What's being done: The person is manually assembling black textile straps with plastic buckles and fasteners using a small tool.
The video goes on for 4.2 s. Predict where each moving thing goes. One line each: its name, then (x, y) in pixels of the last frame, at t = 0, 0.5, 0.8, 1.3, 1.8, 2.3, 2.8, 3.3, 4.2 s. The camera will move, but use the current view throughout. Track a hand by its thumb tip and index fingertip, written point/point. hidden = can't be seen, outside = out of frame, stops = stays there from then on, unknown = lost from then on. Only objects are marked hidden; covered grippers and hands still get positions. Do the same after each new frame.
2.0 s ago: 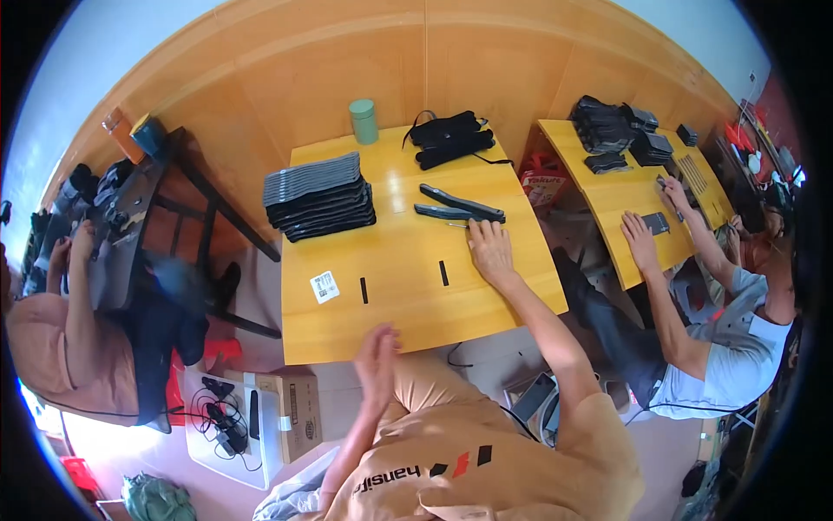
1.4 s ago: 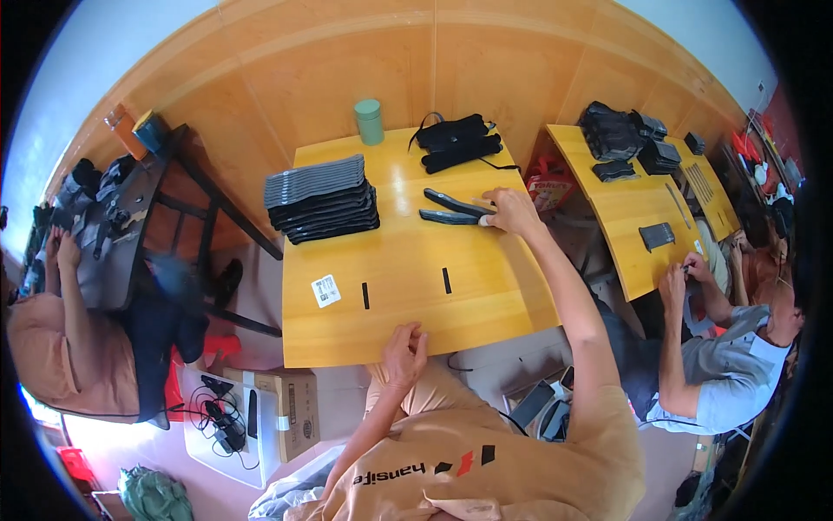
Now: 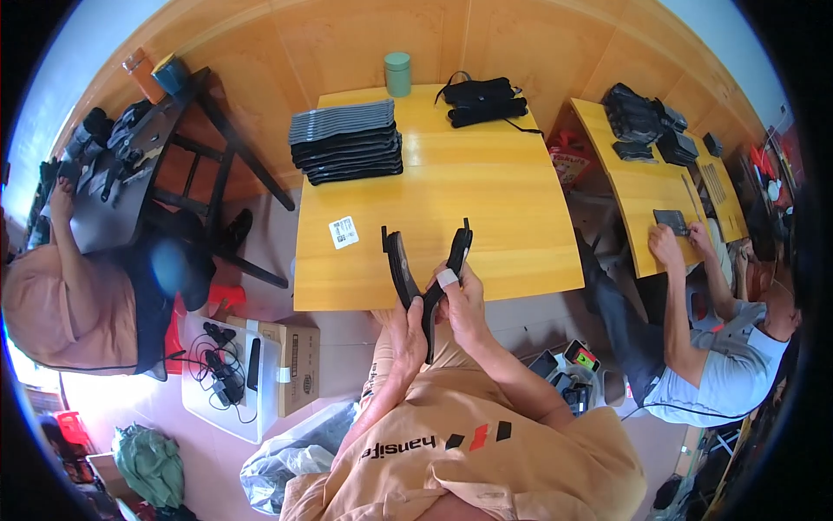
bundle of black straps: (407, 290) (240, 323) (331, 306) (397, 318) (357, 296) (318, 281) (330, 271) (333, 258) (329, 250)
bundle of black straps: (450, 271) (560, 233) (524, 193) (522, 201) stops
small orange-handled tool: hidden hidden hidden (445, 262) (448, 286) (436, 297) (443, 320) (455, 323) (446, 317)
left hand: (415, 297)/(419, 295) (238, 319)/(251, 314) (319, 307)/(348, 303) (387, 320)/(404, 335) (343, 311)/(376, 305) (342, 290)/(360, 283) (375, 293)/(377, 279) (390, 284)/(388, 268) (405, 294)/(395, 271)
right hand: (444, 267)/(439, 277) (555, 204)/(555, 204) (510, 181)/(522, 172) (427, 271)/(409, 252) (421, 296)/(409, 299) (430, 297)/(411, 283) (448, 320)/(415, 285) (447, 311)/(420, 284) (451, 318)/(419, 289)

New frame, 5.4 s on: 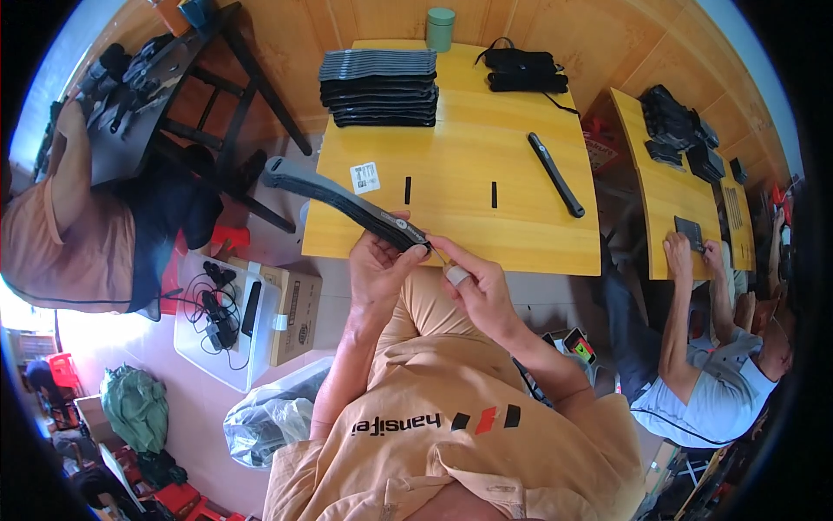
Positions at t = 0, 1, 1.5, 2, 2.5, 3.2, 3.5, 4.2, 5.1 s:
bundle of black straps: (351, 204) (354, 198) (373, 208) (428, 218) (442, 222) (459, 243) (454, 242) (494, 256) (466, 295)
small orange-handled tool: (450, 268) (453, 281) (475, 261) (456, 285) (466, 286) (471, 294) (477, 296) (502, 313) (521, 296)
single black strap with buckle: hidden hidden hidden hidden hidden hidden hidden (471, 304) (487, 290)
left hand: (423, 249)/(407, 218) (422, 251)/(405, 220) (421, 264)/(415, 232) (441, 304)/(445, 279) (448, 304)/(456, 276) (449, 318)/(461, 285) (454, 307)/(464, 281) (442, 327)/(460, 298) (416, 322)/(433, 342)
right hand: (450, 272)/(432, 236) (449, 275)/(426, 243) (455, 274)/(453, 254) (459, 300)/(453, 291) (462, 305)/(463, 293) (466, 314)/(464, 312) (467, 314)/(470, 305) (483, 293)/(490, 306) (531, 252)/(533, 272)

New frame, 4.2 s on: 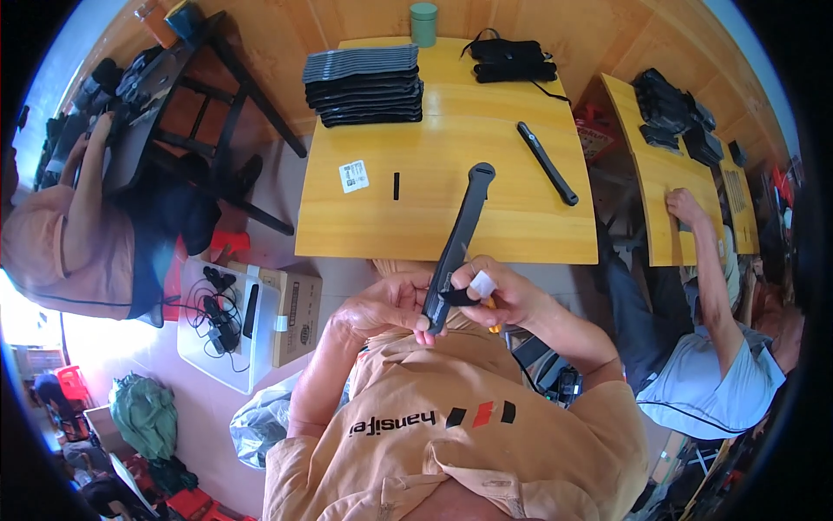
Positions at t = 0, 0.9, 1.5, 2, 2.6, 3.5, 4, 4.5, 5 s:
bundle of black straps: (459, 244) (431, 286) (307, 263) (338, 207) (340, 193) stops
small orange-handled tool: (491, 305) (507, 286) (630, 206) (571, 210) (542, 247) (521, 257) (514, 189) (506, 173) (506, 172)
single black strap with buckle: (458, 297) (472, 282) (613, 177) (533, 176) (448, 220) (431, 240) (435, 181) (435, 173) (435, 172)
left hand: (429, 321)/(449, 291) (401, 317)/(421, 337) (316, 301)/(333, 303) (351, 232)/(337, 222) (412, 243)/(427, 250) (428, 228)/(439, 224) (386, 172)/(390, 172) (392, 167)/(387, 168) (392, 166)/(387, 169)
right hand: (470, 285)/(479, 298) (516, 241)/(518, 261) (651, 175)/(629, 167) (558, 201)/(563, 199) (513, 240)/(514, 234) (497, 247)/(495, 248) (492, 183)/(492, 184) (485, 173)/(488, 173) (485, 174)/(488, 174)

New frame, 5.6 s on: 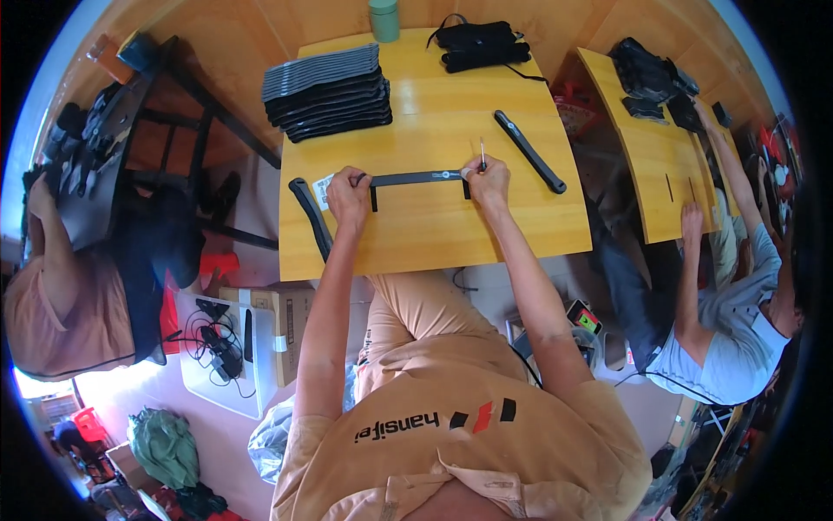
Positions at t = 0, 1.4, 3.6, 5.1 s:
bundle of black straps: (316, 220) (316, 220) (315, 252) (298, 255)
small orange-handled tool: (483, 165) hidden hidden (425, 294)
left hand: (368, 178)/(361, 178) (386, 205)/(372, 179) (349, 260)/(361, 250) (380, 273)/(373, 254)
right hand: (465, 171)/(469, 171) (452, 199)/(454, 181) (430, 306)/(401, 271) (426, 297)/(398, 264)

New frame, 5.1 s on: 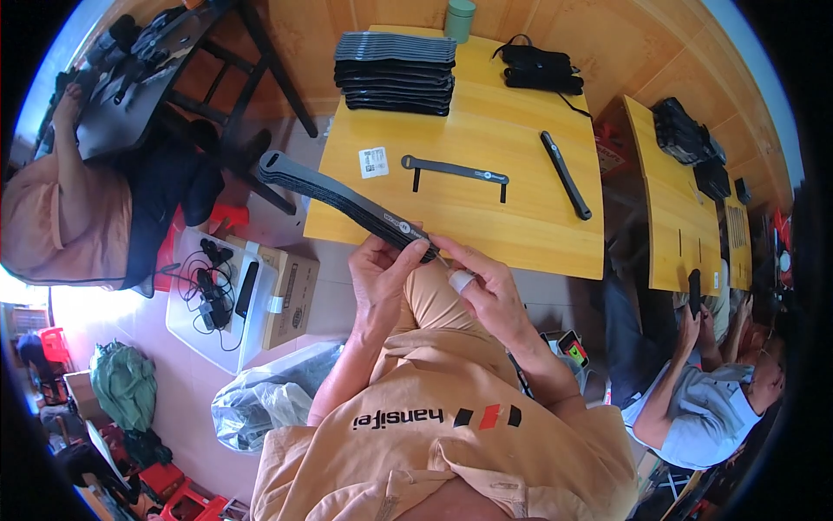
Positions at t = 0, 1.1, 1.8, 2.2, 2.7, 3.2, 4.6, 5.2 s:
bundle of black straps: (349, 203) (350, 192) (357, 193) (354, 192) (341, 205) (360, 189) (441, 223) (443, 226)
small orange-handled tool: (456, 275) (457, 274) (456, 271) (455, 272) (451, 270) (450, 269) (469, 295) (486, 285)
left hand: (419, 243)/(414, 225) (422, 243)/(413, 220) (418, 239)/(408, 218) (423, 245)/(410, 220) (425, 247)/(410, 222) (419, 243)/(410, 221) (446, 306)/(455, 272) (450, 298)/(466, 261)
right hand: (455, 278)/(438, 239) (448, 265)/(430, 235) (455, 279)/(439, 235) (455, 281)/(438, 238) (448, 270)/(436, 231) (453, 266)/(440, 233) (459, 309)/(460, 304) (467, 291)/(471, 302)

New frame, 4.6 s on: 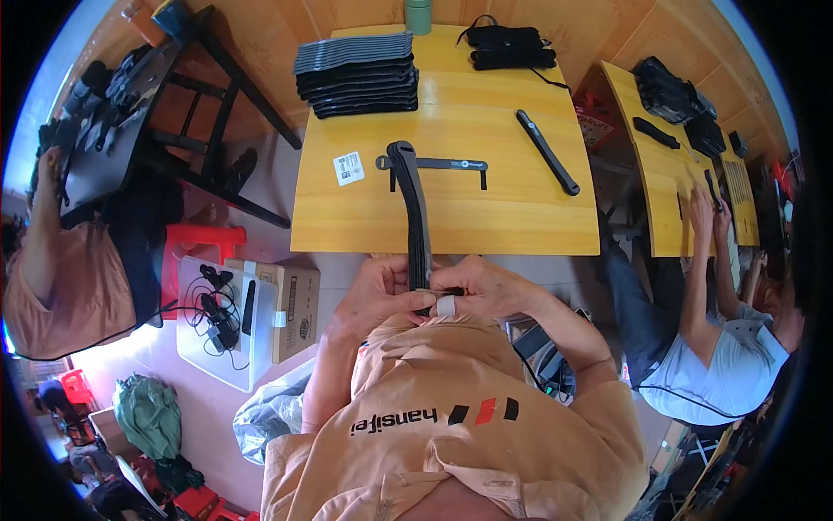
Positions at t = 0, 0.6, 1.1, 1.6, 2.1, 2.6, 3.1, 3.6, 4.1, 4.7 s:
bundle of black straps: (415, 221) (416, 225) (420, 225) (427, 251) (352, 344) (318, 218) (328, 197) (325, 191) stops
small orange-handled tool: (453, 290) (468, 280) (453, 283) (472, 311) (626, 286) (620, 225) (607, 219) (550, 226) (527, 216) (510, 179)
single black strap with buckle: hidden hidden hidden (436, 298) (563, 262) (568, 174) (539, 212) (479, 233) (436, 215) (430, 176)
left hand: (429, 304)/(438, 269) (430, 297)/(446, 257) (429, 283)/(439, 260) (425, 302)/(440, 286) (315, 363)/(328, 367) (323, 249)/(324, 240) (346, 230)/(328, 224) (456, 236)/(451, 204) (396, 219)/(391, 212) (379, 170)/(377, 171)
right hand: (445, 307)/(445, 301) (449, 288)/(454, 298) (433, 297)/(437, 293) (442, 288)/(457, 301) (671, 229)/(653, 241) (602, 223)/(610, 224) (581, 217)/(581, 206) (518, 240)/(511, 225) (500, 219)/(501, 215) (488, 179)/(488, 177)

